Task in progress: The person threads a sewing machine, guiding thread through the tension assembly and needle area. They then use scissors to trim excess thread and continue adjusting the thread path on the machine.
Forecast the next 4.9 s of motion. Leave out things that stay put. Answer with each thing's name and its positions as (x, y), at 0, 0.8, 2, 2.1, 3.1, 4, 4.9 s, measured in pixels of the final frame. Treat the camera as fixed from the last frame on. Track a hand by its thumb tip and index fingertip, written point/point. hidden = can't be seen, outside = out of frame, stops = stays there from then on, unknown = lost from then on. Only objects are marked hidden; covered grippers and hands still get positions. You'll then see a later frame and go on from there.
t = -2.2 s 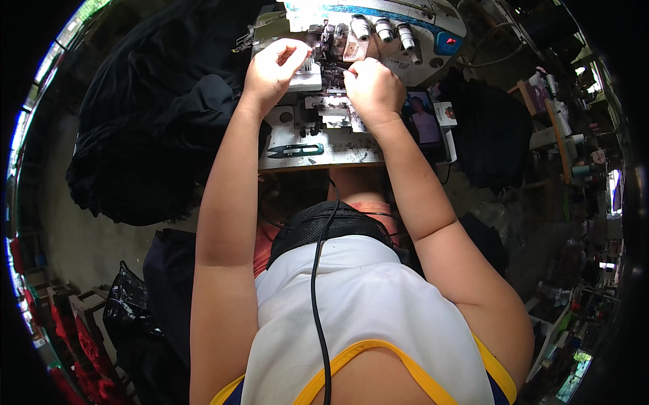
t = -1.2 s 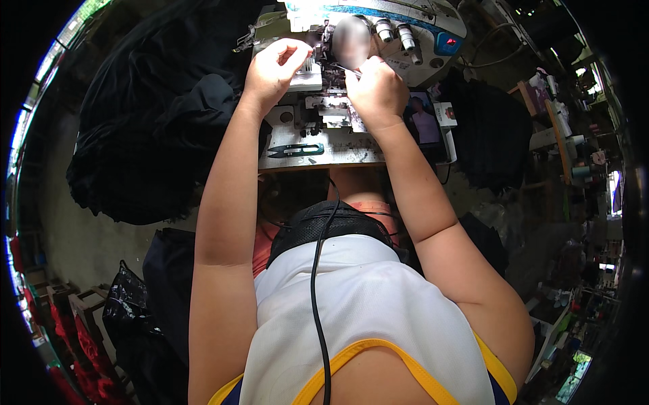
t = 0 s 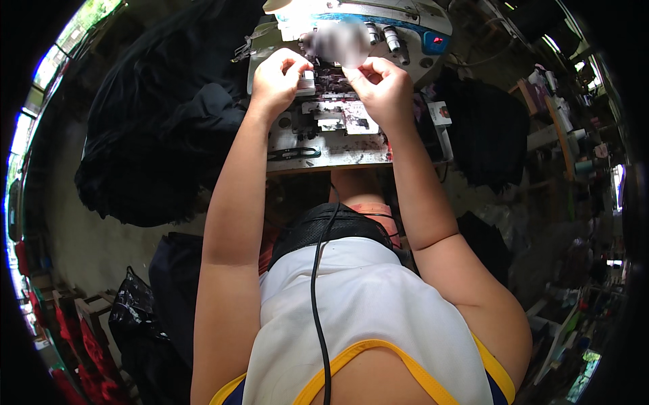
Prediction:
metal tweezers: hidden (485, 68) hidden hidden (445, 58) hidden (365, 101)
left hand: (305, 63)/(305, 66) (279, 60)/(277, 63) (276, 72)/(277, 68) (277, 70)/(275, 66) (272, 68)/(271, 70) (265, 73)/(266, 73) (308, 72)/(310, 75)
right hand: (347, 69)/(352, 68) (480, 81)/(491, 58) (430, 58)/(433, 62) (430, 59)/(432, 63) (432, 61)/(432, 62) (412, 51)/(415, 52) (355, 111)/(352, 84)

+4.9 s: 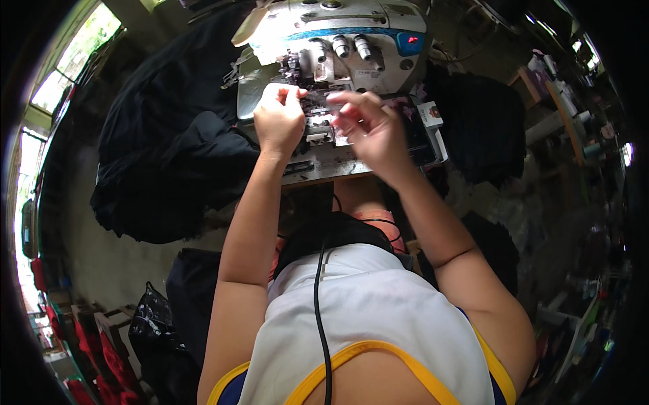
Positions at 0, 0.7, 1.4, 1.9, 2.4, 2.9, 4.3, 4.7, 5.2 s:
metal tweezers: (345, 113) (320, 111) (352, 107) (338, 112) (324, 120) (311, 115) (317, 86) stops
left hand: (294, 89)/(296, 92) (294, 95)/(296, 96) (320, 114)/(321, 120) (318, 123)/(316, 125) (302, 117)/(304, 120) (299, 115)/(301, 117) (264, 79)/(257, 76) stops
right hand: (337, 124)/(329, 99) (333, 129)/(322, 107) (328, 117)/(327, 113) (316, 117)/(314, 116) (312, 126)/(309, 117) (313, 124)/(314, 122) (325, 86)/(326, 87) stops

